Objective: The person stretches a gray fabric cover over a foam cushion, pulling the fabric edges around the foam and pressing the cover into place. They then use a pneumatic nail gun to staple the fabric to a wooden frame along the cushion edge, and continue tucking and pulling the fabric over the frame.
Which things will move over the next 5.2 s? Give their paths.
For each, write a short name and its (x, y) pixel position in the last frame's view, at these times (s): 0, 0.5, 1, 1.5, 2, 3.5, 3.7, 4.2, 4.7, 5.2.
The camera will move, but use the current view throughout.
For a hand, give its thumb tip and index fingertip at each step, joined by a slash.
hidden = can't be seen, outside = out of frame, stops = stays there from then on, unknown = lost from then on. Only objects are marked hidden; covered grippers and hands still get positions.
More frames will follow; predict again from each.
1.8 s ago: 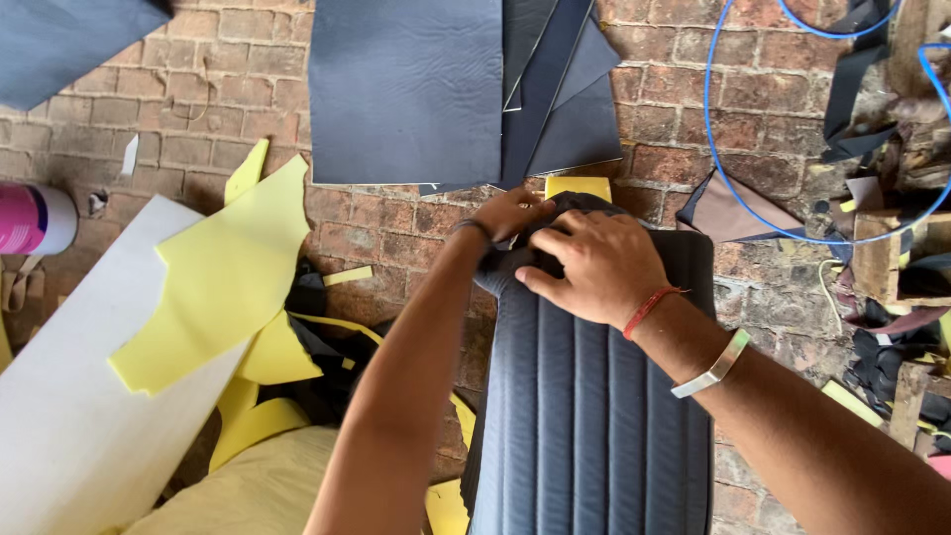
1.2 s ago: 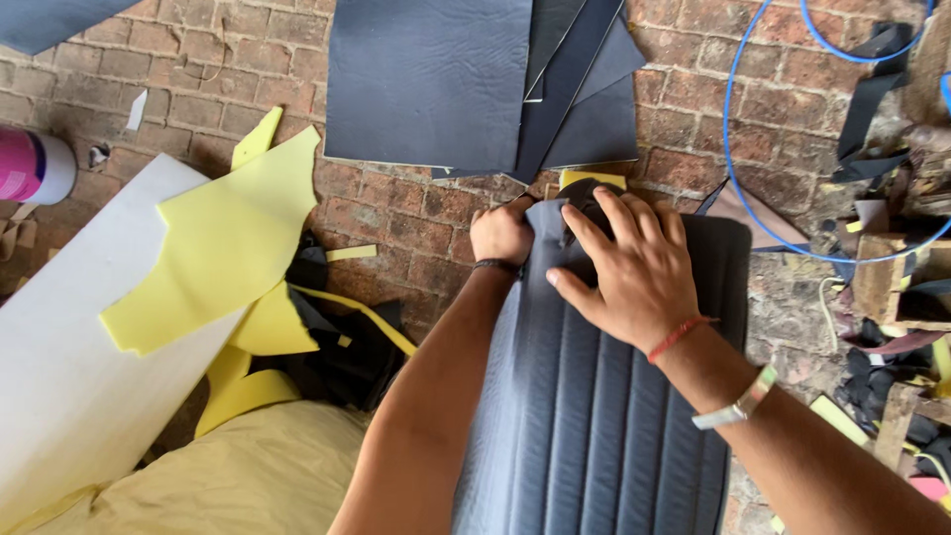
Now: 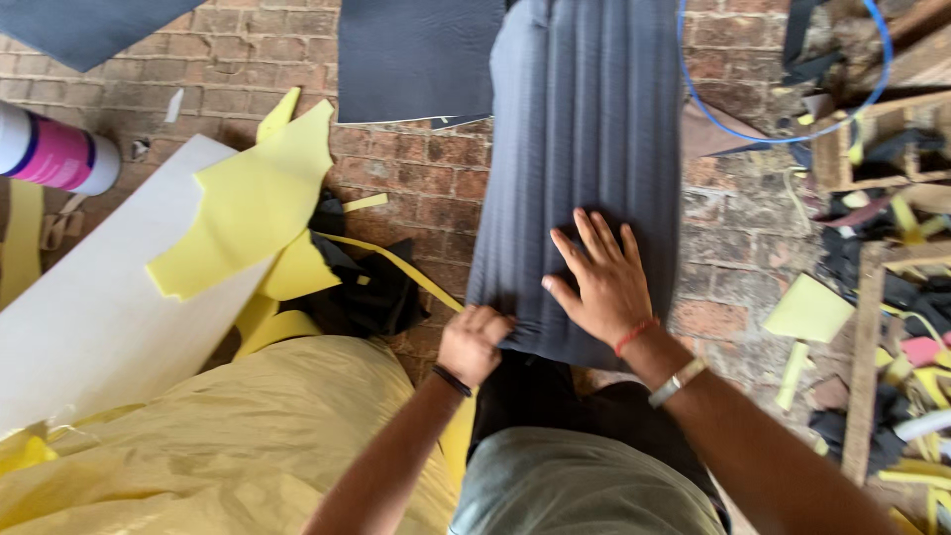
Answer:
foam-padded wooden frame with gray ribbed cover: (582, 171) (573, 179) (564, 167) (568, 178) (558, 183) (567, 192) (566, 196) (579, 181) (588, 178) (581, 189)
left hand: (496, 346)/(511, 322) (490, 322)/(511, 309) (482, 314)/(492, 304) (468, 359)/(492, 322) (642, 278)/(632, 268) (647, 348)/(633, 343) (633, 343)/(649, 312) (470, 345)/(486, 291) (483, 271)/(504, 223) (570, 158)/(509, 94)
right hand: (547, 280)/(556, 232) (646, 351)/(639, 309) (610, 342)/(635, 319) (629, 345)/(636, 346) (625, 381)/(623, 367) (557, 82)/(583, 30) (537, 119)/(554, 67) (512, 241)/(519, 187) (502, 298)/(501, 239) (499, 305)/(496, 251)

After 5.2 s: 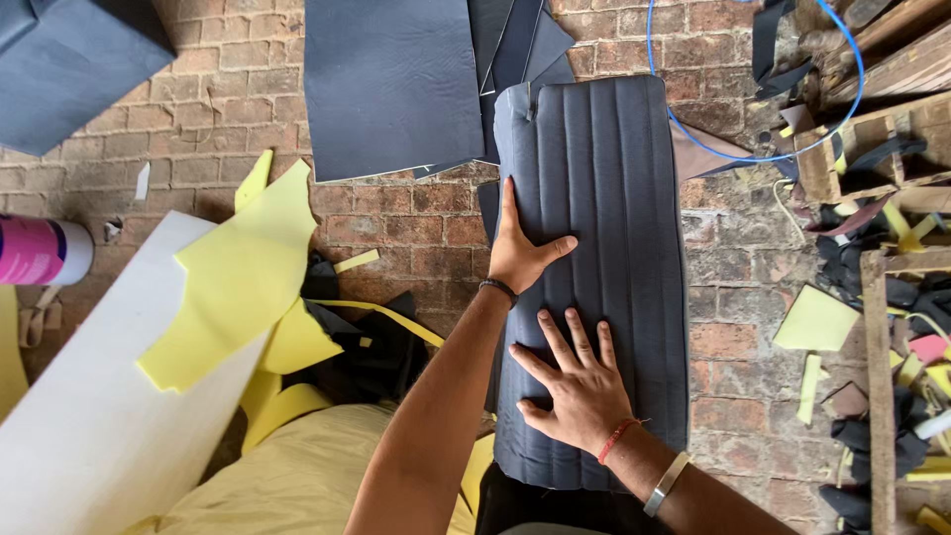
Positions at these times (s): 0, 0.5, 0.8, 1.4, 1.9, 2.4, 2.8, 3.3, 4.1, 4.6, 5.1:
foam-padded wooden frame with gray ribbed cover: (591, 275) (595, 268) (588, 287) (580, 264) (590, 262) (675, 372) hidden hidden hidden hidden hidden
left hand: (576, 244)/(502, 179) (670, 334)/(684, 287) (653, 414)/(665, 353) (623, 430)/(652, 368) (616, 398)/(647, 356) (653, 406)/(703, 391) outside outside outside outside outside
right hand: (522, 405)/(511, 346) (513, 391)/(514, 347) (546, 486)/(538, 483) (617, 408)/(608, 392) outside/(716, 524) outside outside outside outside outside outside

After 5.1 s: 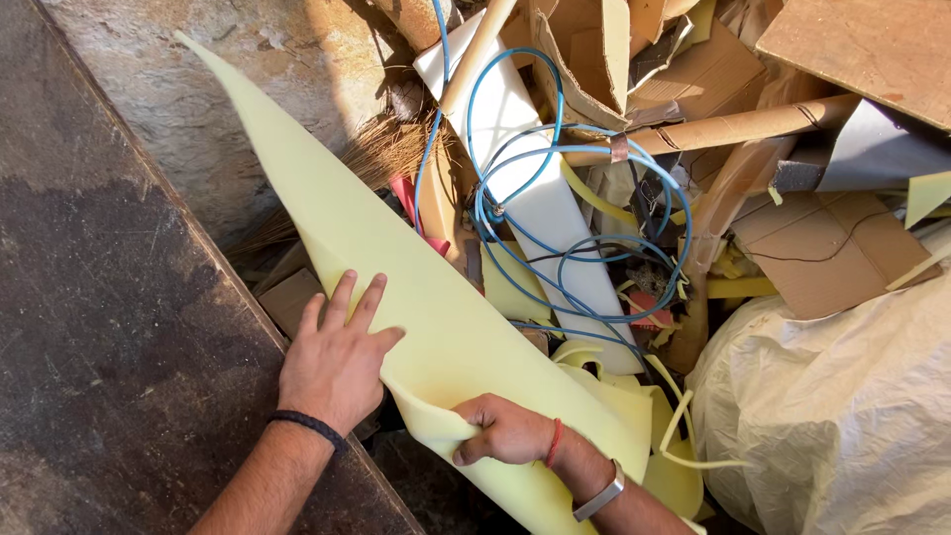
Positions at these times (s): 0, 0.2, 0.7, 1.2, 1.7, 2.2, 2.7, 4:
blue pneumatic nail gun: (487, 213) (487, 213) (487, 213) (512, 286) (690, 509) outside hidden outside
light blue air hose: (580, 208) (580, 208) (573, 187) (645, 228) outside outside hidden outside
large yellow foam sheet: (431, 312) (406, 311) (406, 307) (434, 313) (490, 292) stops
left hand: (371, 357)/(388, 332) (371, 377)/(370, 378) (381, 374)/(378, 379) (396, 361)/(395, 358) (698, 443)/(676, 350) (531, 341)/(518, 322) outside/(492, 442) outside
right hand: (460, 463)/(451, 451) (488, 317)/(494, 306) (540, 225)/(544, 212) (599, 271)/(615, 277) outside outside unknown

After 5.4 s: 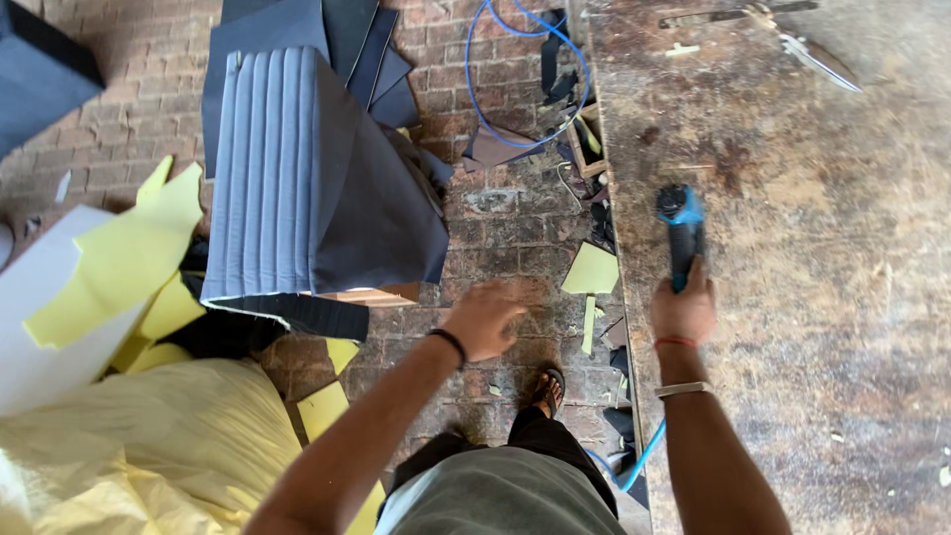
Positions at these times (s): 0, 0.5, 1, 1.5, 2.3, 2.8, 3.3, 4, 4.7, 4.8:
foam-padded wooden frame with gray ribbed cover: (305, 186) (305, 186) (329, 190) (371, 171) (346, 183) (328, 170) (330, 159) (335, 160) (328, 153) (327, 150)
blue pneumatic nail gun: (682, 230) (679, 251) (679, 251) (679, 251) (679, 251) (679, 251) (679, 251) (657, 241) (422, 275) (425, 270)
light blue air hose: (639, 461) (419, 318) (419, 318) (419, 318) (419, 318) (419, 318) (419, 318) (553, 327) (489, 331) (488, 326)
left hand: (513, 344)/(523, 310) (316, 251)/(298, 230) (287, 251)/(262, 244) (367, 219)/(320, 188) (414, 256)/(417, 209) (402, 246)/(405, 206) (401, 246)/(404, 212) (399, 244)/(402, 209) (399, 242)/(402, 193) (399, 244)/(403, 193)
right hand: (667, 278)/(695, 253) (451, 293)/(451, 290) (324, 252)/(332, 255) (419, 203)/(416, 212) (425, 248)/(445, 233) (420, 239)/(441, 223) (498, 241)/(524, 233) (640, 268)/(683, 248) (413, 280)/(426, 271) (414, 276)/(423, 267)

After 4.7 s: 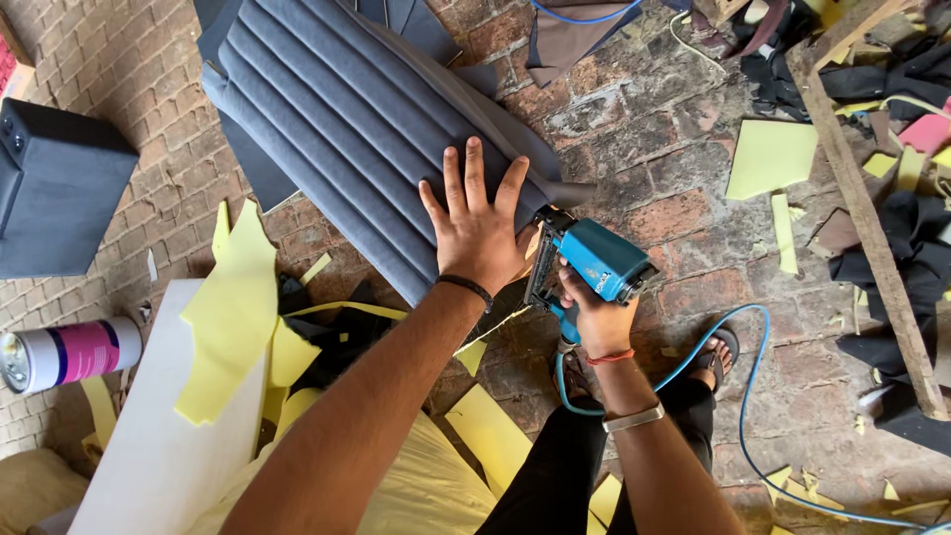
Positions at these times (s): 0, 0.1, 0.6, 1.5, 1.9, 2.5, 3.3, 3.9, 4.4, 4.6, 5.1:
foam-padded wooden frame with gray ribbed cover: (383, 134) (382, 132) (392, 164) (399, 162) (389, 151) (382, 141) (391, 134) (381, 152) (387, 162) (405, 156) (454, 175)
blue pneumatic nail gun: (591, 267) (597, 260) (594, 264) (529, 329) (561, 300) (709, 313) outside hidden hidden hidden hidden
light blue air hose: (758, 334) (757, 326) (747, 337) (749, 350) (752, 332) (860, 442) (876, 428) stops
left hand: (535, 228)/(520, 154) (536, 231)/(523, 152) (456, 257)/(445, 208) (451, 304)/(454, 230) (449, 303)/(455, 231) (456, 304)/(452, 226) (495, 312)/(448, 225) (435, 166)/(393, 136) (333, 63)/(275, 45) (315, 46)/(271, 57) (376, 37)/(313, 43)
right hand: (569, 273)/(582, 254) (570, 268)/(578, 250) (563, 264)/(574, 250) (513, 341)/(528, 321) (536, 303)/(547, 285) (677, 325)/(695, 300) outside (474, 228)/(460, 167) (382, 147)/(367, 83) (403, 100)/(417, 33) (505, 156)/(516, 84)

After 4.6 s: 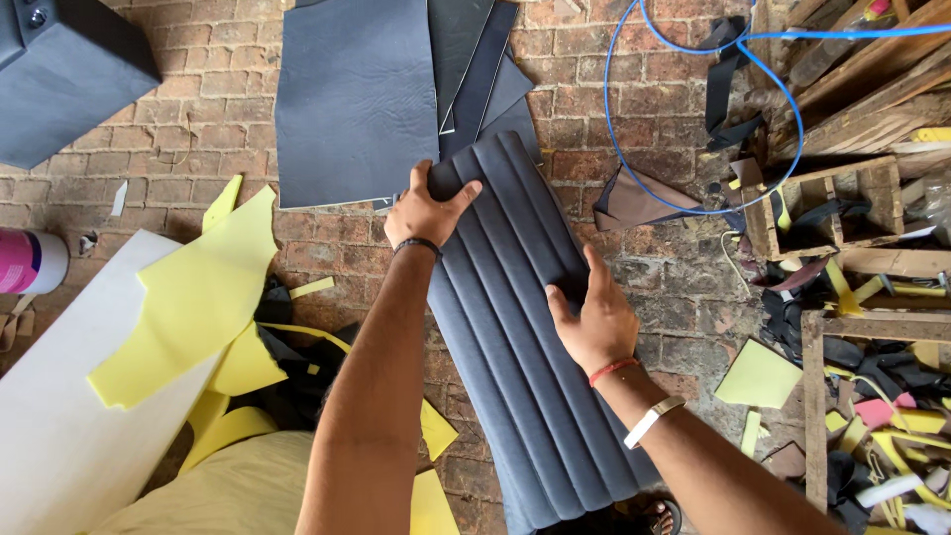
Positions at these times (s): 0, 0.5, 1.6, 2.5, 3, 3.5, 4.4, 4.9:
foam-padded wooden frame with gray ribbed cover: (523, 327) (584, 396) outside (622, 498) (603, 479) (607, 479) (593, 465) (585, 374)
left hand: (480, 187)/(423, 162) (568, 250)/(499, 214) outside outside outside outside (534, 298)/(495, 284) unknown
right hand: (550, 288)/(589, 244) (630, 394)/(673, 354) outside outside outside outside outside outside

